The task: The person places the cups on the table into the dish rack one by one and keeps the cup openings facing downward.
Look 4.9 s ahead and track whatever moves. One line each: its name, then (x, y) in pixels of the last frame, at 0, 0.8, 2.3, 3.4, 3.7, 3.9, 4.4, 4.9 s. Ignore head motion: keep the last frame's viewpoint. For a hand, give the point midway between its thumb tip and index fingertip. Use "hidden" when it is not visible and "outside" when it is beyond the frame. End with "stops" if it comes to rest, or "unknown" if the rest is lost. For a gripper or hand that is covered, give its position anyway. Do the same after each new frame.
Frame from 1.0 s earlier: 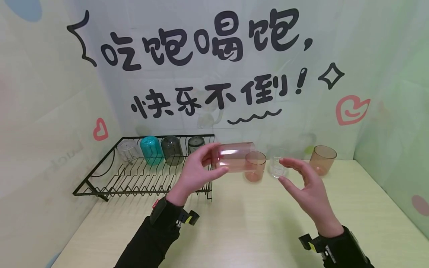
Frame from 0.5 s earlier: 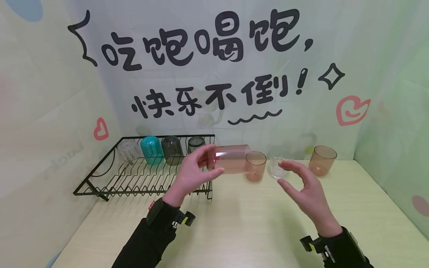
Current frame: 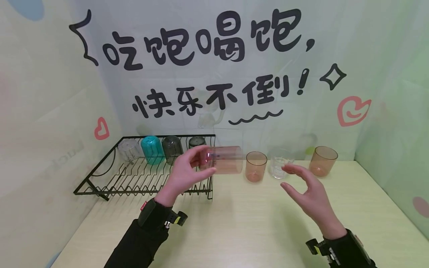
pink translucent cup: (221, 160) (207, 159) (176, 158) (150, 162) (142, 164) (136, 164) (128, 167) (122, 169)
left hand: (210, 157) (195, 156) (168, 154) (149, 163) (142, 163) (136, 163) (128, 164) (119, 165)
right hand: (277, 174) (288, 175) (303, 176) (317, 176) (320, 176) (321, 176) (325, 176) (327, 174)

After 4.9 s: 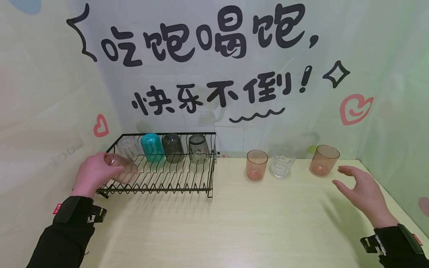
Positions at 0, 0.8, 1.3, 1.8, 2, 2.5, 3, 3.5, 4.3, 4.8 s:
pink translucent cup: (121, 167) (114, 170) (112, 172) (111, 172) (111, 173) (110, 173) (110, 173) (106, 173) stops
left hand: (118, 163) (114, 167) (113, 171) (113, 172) (112, 172) (113, 171) (110, 167) (114, 159) (138, 154) (155, 158)
right hand: (329, 174) (329, 173) (328, 171) (324, 168) (322, 166) (322, 163) (323, 161) (322, 159) stops

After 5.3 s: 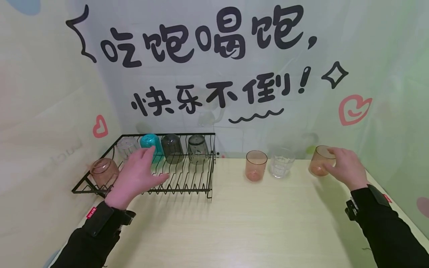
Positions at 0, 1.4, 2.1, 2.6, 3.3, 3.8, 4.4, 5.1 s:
left hand: (160, 159) (182, 165) (190, 169) (195, 169) (201, 168) (206, 168) (211, 169) (217, 170)
right hand: (318, 157) (312, 156) (310, 159) (313, 160) (316, 165) (319, 166) (316, 166) (309, 164)

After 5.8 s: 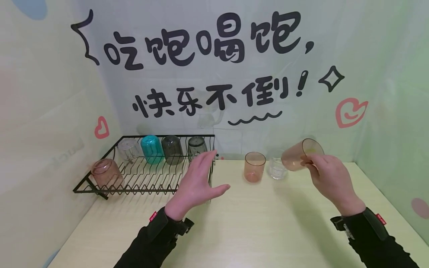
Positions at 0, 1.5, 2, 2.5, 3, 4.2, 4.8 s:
pink translucent cup: (302, 155) (274, 151) (267, 153) (259, 156) (255, 158) (252, 163) (245, 160)
left hand: (219, 167) (226, 160) (232, 161) (236, 160) (240, 159) (238, 160) (231, 157)
right hand: (298, 163) (278, 162) (272, 164) (268, 168) (265, 169) (262, 172) (270, 169)

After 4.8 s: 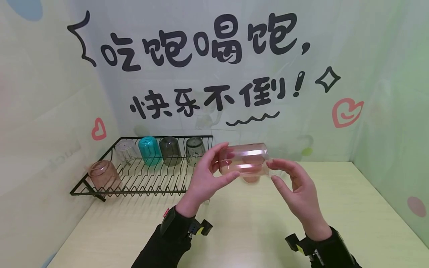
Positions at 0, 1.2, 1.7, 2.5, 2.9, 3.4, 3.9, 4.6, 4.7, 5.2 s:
pink translucent cup: (243, 160) (223, 153) (214, 153) (204, 151) (197, 151) (188, 150) (181, 151) (168, 156) (166, 156) (159, 158)
left hand: (229, 157) (211, 151) (203, 151) (193, 148) (187, 148) (179, 147) (174, 149) (161, 151) (161, 151) (155, 153)
right hand: (268, 169) (277, 166) (280, 168) (285, 169) (287, 169) (288, 171) (289, 173) (292, 175) (293, 175) (296, 176)

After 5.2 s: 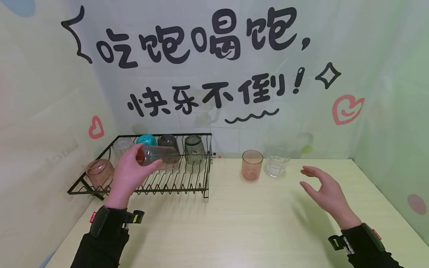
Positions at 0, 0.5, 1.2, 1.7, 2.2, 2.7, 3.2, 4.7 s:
pink translucent cup: (157, 157) (146, 159) (137, 166) (135, 169) (133, 171) stops
left hand: (153, 152) (147, 158) (138, 164) (137, 168) (135, 174) (136, 173) (133, 172) (140, 159)
right hand: (295, 174) (298, 175) (301, 176) (298, 175) (291, 174) (282, 169) (280, 167) (271, 163)

